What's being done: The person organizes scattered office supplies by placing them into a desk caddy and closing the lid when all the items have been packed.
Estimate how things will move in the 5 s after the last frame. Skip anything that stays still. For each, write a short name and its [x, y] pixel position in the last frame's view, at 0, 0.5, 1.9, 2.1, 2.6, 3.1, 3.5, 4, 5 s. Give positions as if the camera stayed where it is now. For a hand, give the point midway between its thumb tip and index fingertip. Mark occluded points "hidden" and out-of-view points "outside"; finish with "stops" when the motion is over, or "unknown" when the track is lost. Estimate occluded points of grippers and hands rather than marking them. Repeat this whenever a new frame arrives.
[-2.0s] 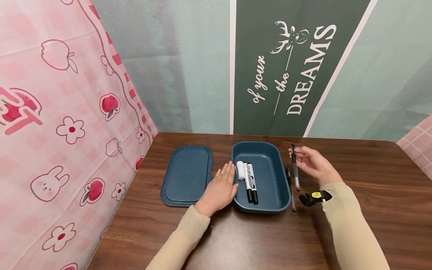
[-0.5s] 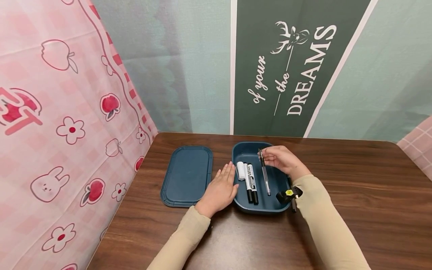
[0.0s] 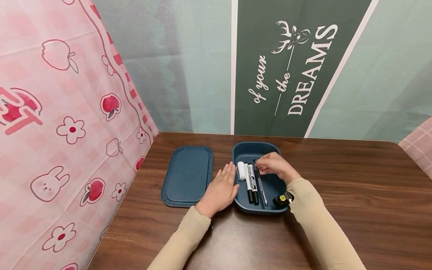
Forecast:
right hand: [261, 167] [265, 171] [263, 169] [263, 169] [260, 163] [260, 158] [263, 154] [268, 150] [289, 149]

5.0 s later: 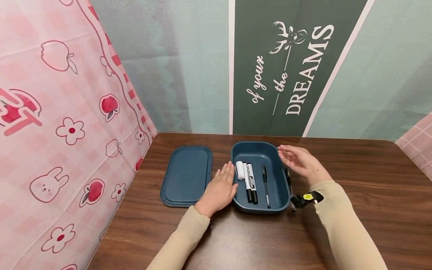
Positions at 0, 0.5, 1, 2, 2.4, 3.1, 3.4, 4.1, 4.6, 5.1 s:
right hand: [287, 148] [295, 155] [297, 167] [297, 175] [298, 176] [296, 173] [296, 173] [298, 169] stops

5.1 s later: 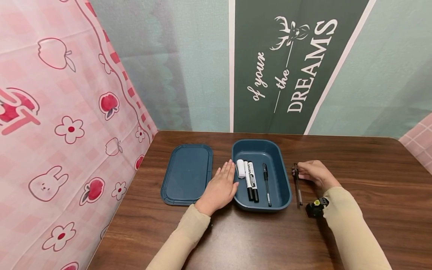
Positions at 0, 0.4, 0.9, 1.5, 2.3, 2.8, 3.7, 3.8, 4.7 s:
clear gel pen with black cap: [298, 184] [300, 182] [301, 180] [301, 176] [292, 168] [287, 167] [272, 171] [270, 172] [260, 181]
right hand: [302, 167] [307, 165] [309, 165] [309, 160] [297, 150] [290, 147] [273, 149] [271, 151] [261, 163]

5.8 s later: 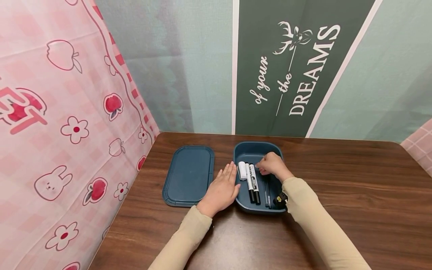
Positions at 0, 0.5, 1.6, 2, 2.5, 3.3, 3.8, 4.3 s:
clear gel pen with black cap: [265, 187] [270, 196] stops
blue plastic lid: [189, 175] [189, 175] [189, 175] [189, 175] [188, 176] [188, 176] [181, 169] [201, 160]
right hand: [263, 170] [259, 163] [209, 188] [206, 191] [205, 196] [206, 194] [203, 188] [228, 185]

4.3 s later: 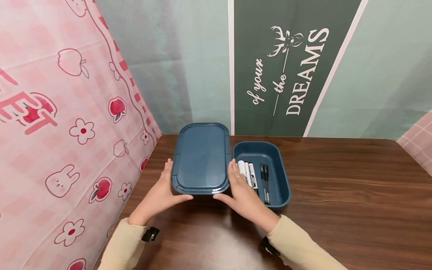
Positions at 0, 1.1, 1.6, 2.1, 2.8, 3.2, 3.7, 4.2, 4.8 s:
blue plastic lid: [201, 158] [256, 151] [264, 145] [268, 145] [271, 146] [273, 148] [278, 145] stops
left hand: [185, 178] [241, 169] [241, 155] [250, 169] [256, 175] [259, 181] [258, 154] [303, 128] [292, 130]
right hand: [226, 180] [292, 167] [301, 160] [307, 158] [306, 157] [306, 155] [311, 154] [308, 156] [303, 158]

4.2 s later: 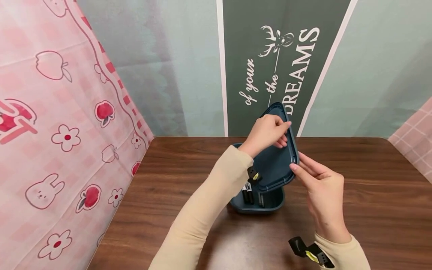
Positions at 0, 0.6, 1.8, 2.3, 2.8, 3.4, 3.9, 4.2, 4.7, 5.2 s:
blue plastic lid: [273, 149] [272, 150] [259, 150] [255, 162] [254, 173] stops
left hand: [295, 130] [284, 131] [239, 142] [233, 159] [232, 174] [233, 175] [233, 153] [248, 150] [251, 154] [250, 154]
right hand: [301, 158] [296, 160] [293, 179] [292, 183] [288, 196] [288, 201] [282, 157] [265, 152] stops

